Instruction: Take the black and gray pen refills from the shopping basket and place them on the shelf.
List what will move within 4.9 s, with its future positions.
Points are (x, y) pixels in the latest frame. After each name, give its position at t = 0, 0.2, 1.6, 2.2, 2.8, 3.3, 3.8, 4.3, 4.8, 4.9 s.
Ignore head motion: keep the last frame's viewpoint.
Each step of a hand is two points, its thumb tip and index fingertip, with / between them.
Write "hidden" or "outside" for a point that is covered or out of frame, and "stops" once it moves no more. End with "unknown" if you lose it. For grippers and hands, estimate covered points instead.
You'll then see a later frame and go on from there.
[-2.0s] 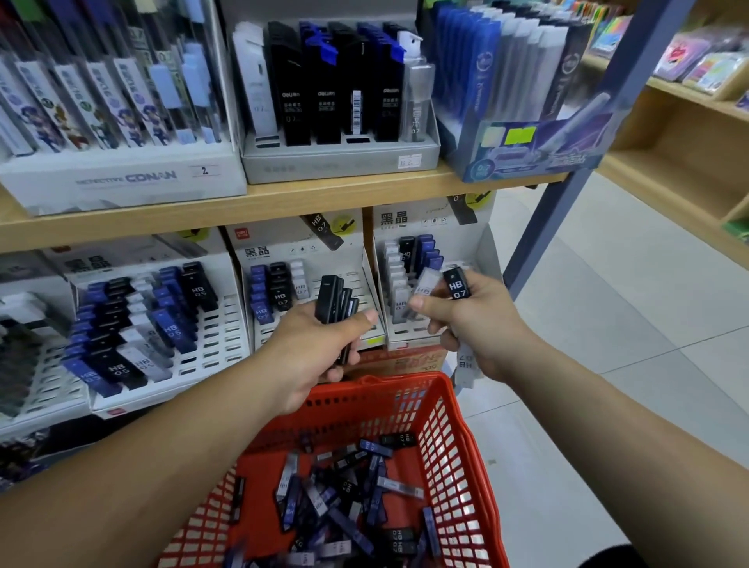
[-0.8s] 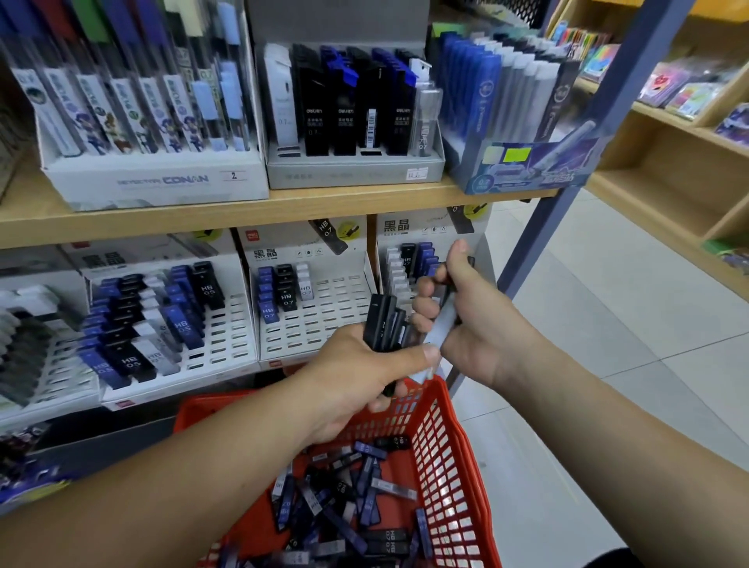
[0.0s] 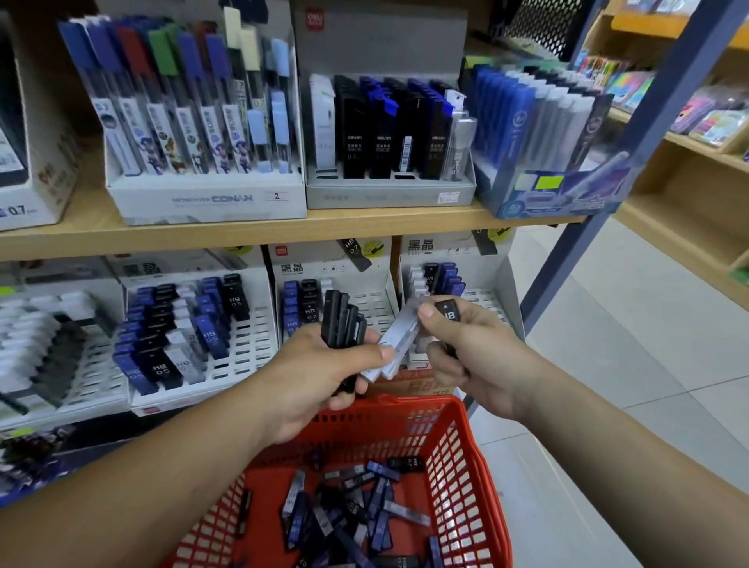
bunch of black refill cases: (342, 326) (323, 314) (417, 279) (474, 254) (473, 245) (479, 248) (483, 244) (469, 248) (487, 257) (484, 282)
translucent gray refill case: (392, 340) (371, 311) (460, 303) (468, 289) (474, 278) (470, 282) (482, 288) (468, 283) hidden hidden
translucent gray refill case: (401, 349) (402, 329) (508, 321) (520, 338) (514, 332) (506, 321) hidden hidden hidden hidden
black HB 0.7 refill case: (447, 319) (464, 313) (528, 319) (538, 333) (533, 327) (539, 325) (538, 328) (538, 331) (539, 304) (533, 301)
left hand: (390, 355)/(378, 346) (372, 330)/(361, 330) (440, 304)/(432, 303) (468, 267)/(474, 250) (488, 254)/(465, 235) (483, 264)/(479, 254) (499, 257)/(477, 247) (474, 262)/(461, 229) (502, 292)/(493, 273) (508, 325)/(505, 294)
right hand: (420, 308)/(407, 317) (432, 308)/(429, 311) (509, 313)/(500, 320) (525, 329)/(512, 338) (516, 327)/(506, 334) (513, 324)/(506, 321) (530, 304)/(513, 313) (547, 304)/(521, 299) (518, 290)/(508, 293) (509, 289)/(500, 284)

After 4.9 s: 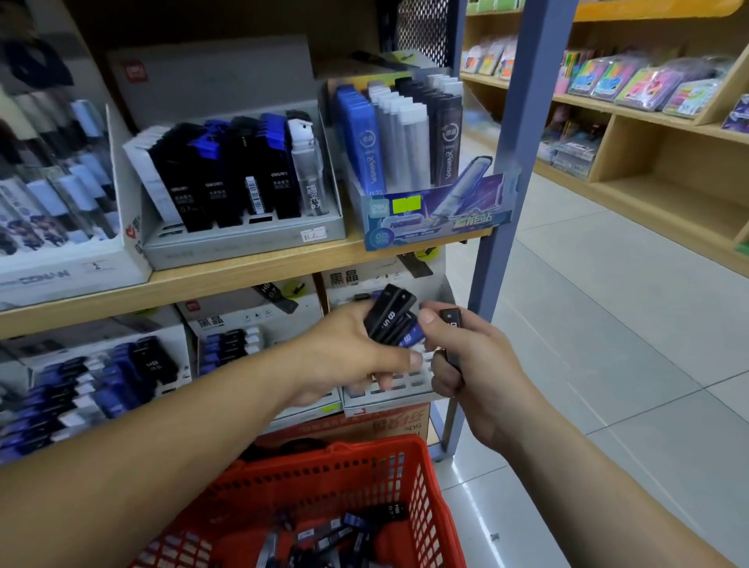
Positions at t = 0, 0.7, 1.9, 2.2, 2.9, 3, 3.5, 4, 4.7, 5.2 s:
bunch of black refill cases: (392, 316) (350, 340) (176, 406) (143, 411) (157, 414) (156, 411) (114, 440) (53, 456) hidden hidden
black HB 0.7 refill case: (451, 330) (443, 345) (254, 361) (208, 371) (221, 376) (220, 377) (179, 379) (190, 365) (191, 382) (213, 366)
black HB 0.5 refill case: hidden hidden hidden hidden hidden hidden hidden hidden (82, 399) (118, 392)
black HB 0.5 refill case: hidden hidden hidden hidden hidden hidden hidden hidden (117, 422) (156, 401)
left hand: (421, 362)/(420, 325) (381, 370)/(385, 358) (154, 386)/(195, 381) (116, 396)/(160, 388) (128, 393)/(152, 389) (134, 391)/(164, 389) (92, 438)/(112, 420) (19, 436)/(38, 434) (92, 387)/(84, 376) (107, 406)/(96, 389)
right hand: (421, 320)/(415, 314) (412, 344)/(397, 329) (178, 385)/(225, 386) (151, 389)/(165, 391) (165, 395)/(187, 398) (162, 392)/(182, 391) (123, 387)/(150, 400) (138, 375)/(157, 378) (113, 421)/(156, 408) (162, 390)/(164, 385)

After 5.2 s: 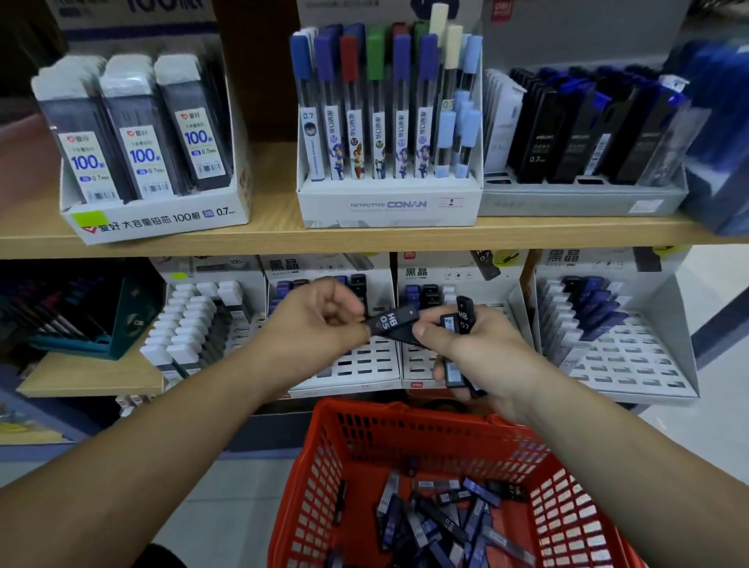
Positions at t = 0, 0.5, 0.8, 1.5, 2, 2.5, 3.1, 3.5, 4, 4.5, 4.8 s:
black HB 0.7 refill case: (466, 316) (471, 329) (453, 332) (447, 327) (458, 331) (465, 324) (454, 321) (449, 330) (495, 319) (494, 302) (462, 302)
black HB 0.5 refill case: (390, 320) (350, 282) (359, 305) (358, 317) hidden hidden hidden hidden hidden hidden hidden
black HB 0.5 refill case: (407, 335) (415, 331) (401, 332) (390, 324) (357, 304) (358, 306) (359, 318) (360, 305) (361, 289) stops
black HB 0.7 refill case: hidden hidden hidden hidden hidden (447, 367) (435, 343) (425, 349) (451, 326) (453, 316) (433, 327)
blue refill case: hidden hidden hidden hidden hidden hidden hidden hidden (483, 344) (477, 300) (446, 304)
left hand: (364, 329)/(360, 312) (350, 272)/(355, 270) (357, 296)/(359, 289) (367, 274)/(371, 282) (358, 303)/(355, 297) (357, 297)/(358, 294) (360, 297)/(367, 294) (419, 320)/(414, 321) (436, 372)/(437, 357) (399, 365)/(399, 353) (401, 358)/(401, 345)
right hand: (415, 327)/(414, 322) (428, 344)/(431, 338) (411, 348)/(415, 342) (402, 342)/(407, 333) (410, 325)/(410, 342) (428, 347)/(412, 330) (420, 344)/(407, 322) (419, 346)/(409, 336) (454, 326)/(450, 327) (465, 314)/(468, 305) (444, 315)/(442, 308)

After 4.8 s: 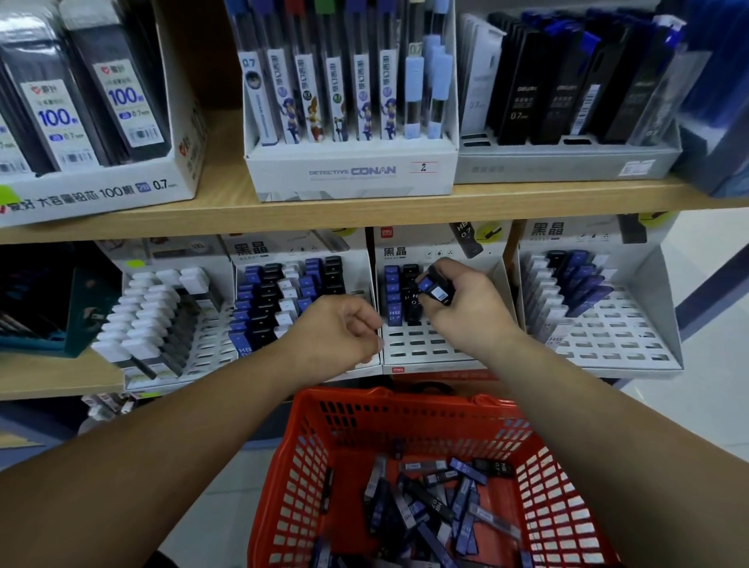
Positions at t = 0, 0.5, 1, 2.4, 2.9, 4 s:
black HB 0.7 refill case: (442, 281) (444, 286) (463, 322) (474, 307) (473, 302) (438, 323)
blue refill case: (426, 285) (431, 291) (428, 306) (394, 319) hidden hidden
black HB 0.7 refill case: hidden hidden (447, 290) (447, 315) (442, 317) (413, 318)
left hand: (380, 343)/(379, 329) (378, 311)/(383, 310) (415, 296)/(415, 292) (384, 314)/(398, 310) (427, 314)/(436, 296) (412, 306)/(413, 304)
right hand: (424, 296)/(422, 288) (417, 300)/(430, 284) (423, 317)/(411, 311) (446, 323)/(439, 319) (457, 318)/(437, 320) (449, 326)/(451, 315)

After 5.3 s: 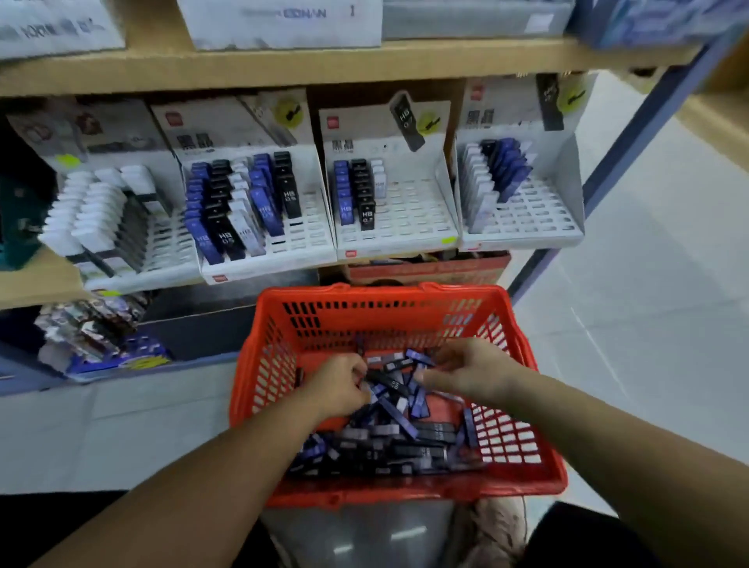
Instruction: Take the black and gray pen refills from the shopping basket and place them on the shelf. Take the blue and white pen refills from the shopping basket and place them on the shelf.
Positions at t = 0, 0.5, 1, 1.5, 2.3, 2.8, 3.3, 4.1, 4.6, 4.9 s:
bunch of blue and white refill cases: hidden hidden hidden (361, 393) (363, 398) (352, 386) (317, 294) (270, 195) (272, 203) (284, 206)
blue HB 0.7 refill case: hidden hidden hidden hidden hidden hidden (385, 280) (351, 210) (345, 208) (351, 214)
blue HB 0.7 refill case: hidden hidden hidden hidden (437, 399) (428, 400) (428, 328) (432, 210) (434, 209) (438, 215)
left hand: (372, 398)/(368, 380) (349, 430)/(348, 404) (343, 438)/(342, 413) (371, 421)/(336, 356) (375, 418)/(351, 393) (352, 401)/(347, 395) (354, 324)/(332, 314) (312, 212)/(304, 207) (316, 203)/(308, 216) (328, 212)/(316, 222)
right hand: (410, 376)/(432, 368) (393, 402)/(449, 371) (391, 403)/(423, 379) (413, 374)/(413, 378) (409, 375)/(411, 382) (395, 381)/(400, 386) (355, 299)/(376, 309) (377, 199)/(371, 204) (380, 189)/(382, 207) (385, 194)/(386, 204)

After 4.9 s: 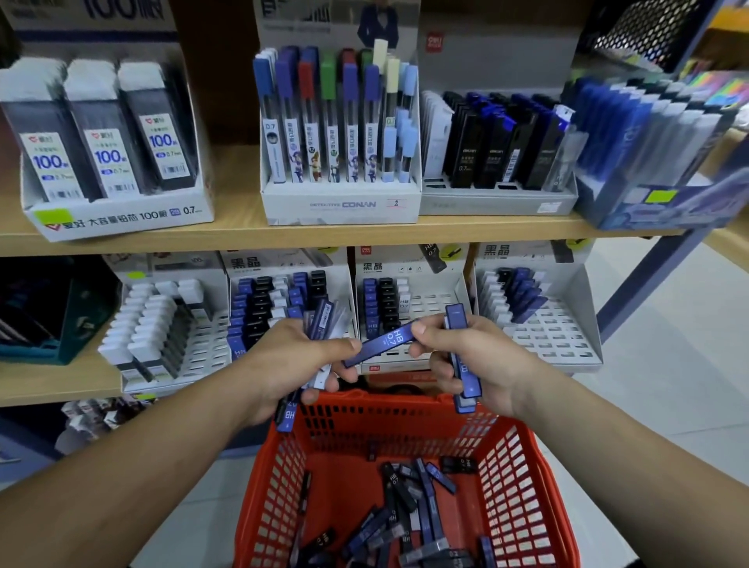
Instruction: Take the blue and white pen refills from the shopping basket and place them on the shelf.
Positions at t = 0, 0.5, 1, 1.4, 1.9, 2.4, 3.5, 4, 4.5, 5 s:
bunch of blue and white refill cases: (321, 336) (437, 327) (479, 338) (462, 334) (488, 339) (473, 336) (543, 280) (549, 291) (565, 279) (512, 259)
blue HB 0.7 refill case: (380, 344) (497, 331) (547, 311) (530, 310) hidden hidden hidden hidden hidden hidden
blue HB 0.7 refill case: hidden hidden hidden hidden (544, 313) (515, 322) (544, 315) (540, 322) stops
translucent white refill case: (463, 403) hidden hidden hidden (531, 349) (539, 341) (599, 365) (608, 345) (596, 343) (533, 297)
blue HB 0.7 refill case: (462, 351) (564, 330) (586, 303) (560, 306) (566, 318) (567, 332) (622, 367) (629, 364) (625, 362) (603, 363)
left hand: (361, 344)/(348, 349) (476, 336)/(456, 339) (530, 346)/(502, 343) (509, 342)/(480, 336) (531, 336)/(518, 338) (513, 350)/(499, 341) (544, 295)/(539, 289) (537, 310)/(540, 306) (592, 314)/(569, 308) (520, 280)/(509, 284)
right hand: (414, 330)/(412, 334) (526, 305)/(527, 303) (564, 302)/(565, 291) (540, 309)/(531, 298) (565, 267)/(557, 292) (563, 282)/(521, 287) (594, 344)/(572, 340) (601, 339)/(582, 340) (591, 333)/(557, 340) (581, 357)/(571, 347)

